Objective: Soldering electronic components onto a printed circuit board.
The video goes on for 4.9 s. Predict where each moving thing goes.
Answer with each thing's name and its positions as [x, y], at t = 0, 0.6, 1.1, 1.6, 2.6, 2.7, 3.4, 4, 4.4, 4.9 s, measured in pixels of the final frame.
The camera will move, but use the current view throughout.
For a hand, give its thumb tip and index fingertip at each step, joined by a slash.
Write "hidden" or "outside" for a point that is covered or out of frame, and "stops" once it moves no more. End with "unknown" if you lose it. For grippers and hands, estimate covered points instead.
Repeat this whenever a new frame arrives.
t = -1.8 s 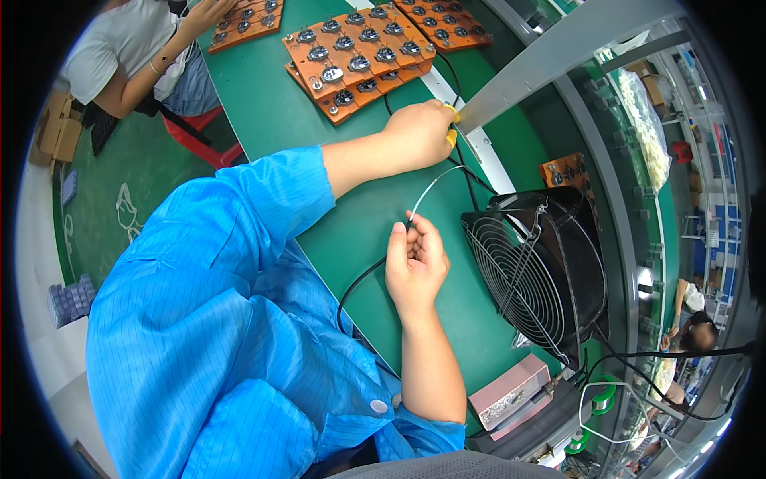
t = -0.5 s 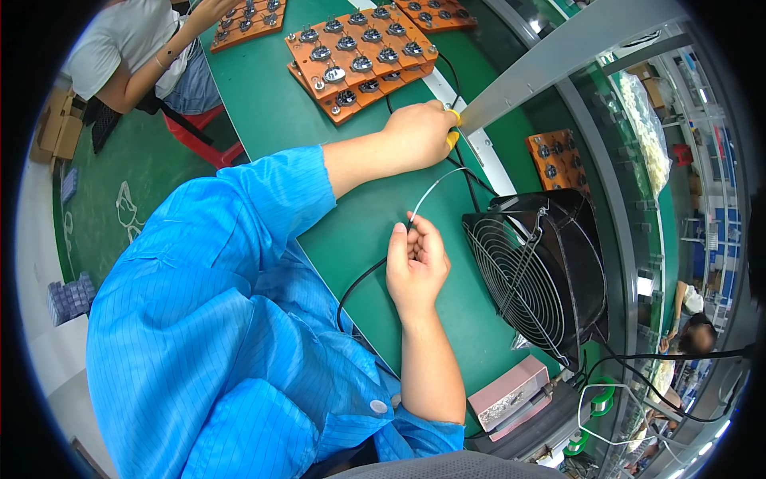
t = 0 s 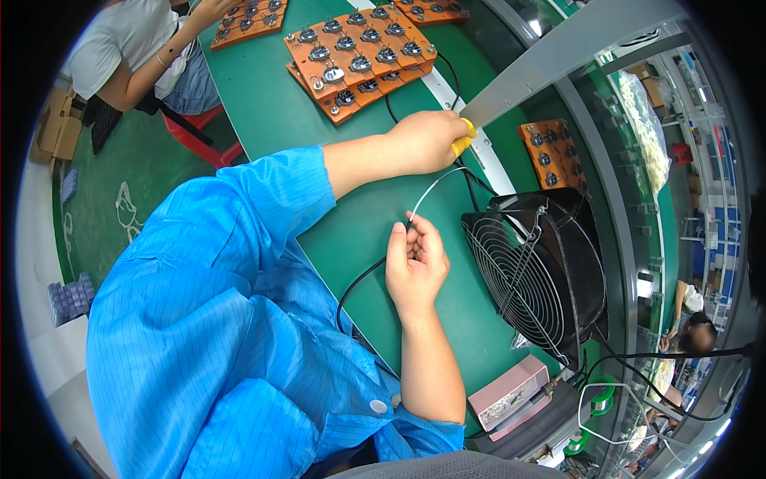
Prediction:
orange fixture tray with ten round circuit boards: [553, 156] [553, 156] [553, 156] [553, 156] [553, 156] [553, 156] [553, 156] [553, 156] [578, 91] outside
left hand: [461, 146]/[467, 133] [461, 159]/[464, 143] [462, 159]/[465, 147] [458, 157]/[464, 146] [459, 158]/[462, 143] [459, 155]/[461, 142] [500, 51]/[500, 56] [501, 63]/[499, 67] [506, 10]/[511, 16] outside

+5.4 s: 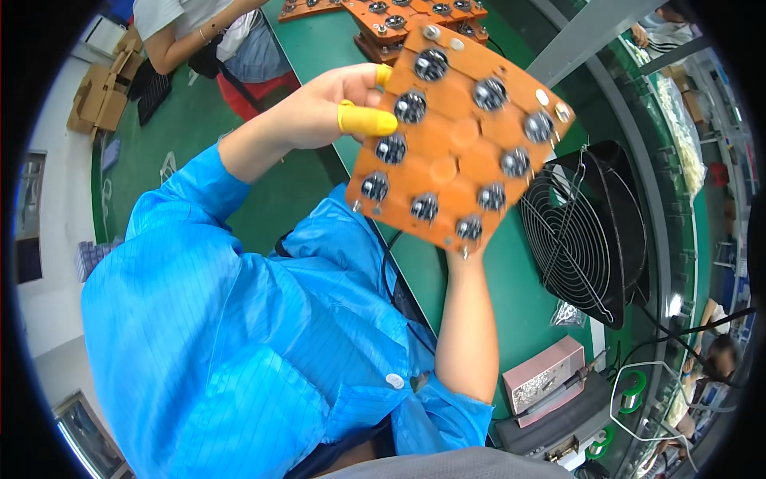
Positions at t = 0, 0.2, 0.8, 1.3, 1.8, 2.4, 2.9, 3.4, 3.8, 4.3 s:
orange fixture tray with ten round circuit boards: [456, 140] [465, 181] [464, 159] [449, 143] [454, 157] [450, 142] [445, 131] [447, 130] [449, 135] [449, 137]
left hand: [385, 127]/[418, 92] [392, 155]/[435, 120] [391, 133]/[424, 101] [385, 111]/[410, 88] [382, 117]/[415, 92] [405, 92]/[432, 78] [396, 96]/[412, 87] [407, 110]/[422, 95] [407, 120]/[423, 98] [402, 127]/[424, 99]
right hand: [475, 185]/[470, 171] [472, 188]/[466, 173] [473, 180]/[458, 162] [474, 186]/[454, 166] [481, 194]/[455, 172] [491, 197]/[460, 174] [460, 218]/[480, 206] [446, 194]/[467, 179] [453, 194]/[468, 178] [493, 191]/[476, 173]

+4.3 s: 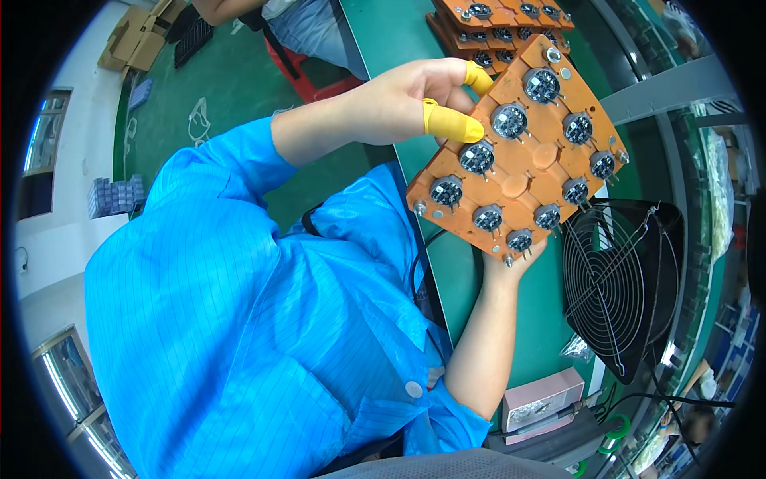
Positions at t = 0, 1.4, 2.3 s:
orange fixture tray with ten round circuit boards: [523, 156] [471, 161] [401, 53]
left hand: [479, 134]/[505, 107] [433, 114]/[448, 112] [358, 57]/[366, 48]
right hand: [542, 211]/[527, 187] [522, 208]/[530, 202] [517, 200]/[525, 193]

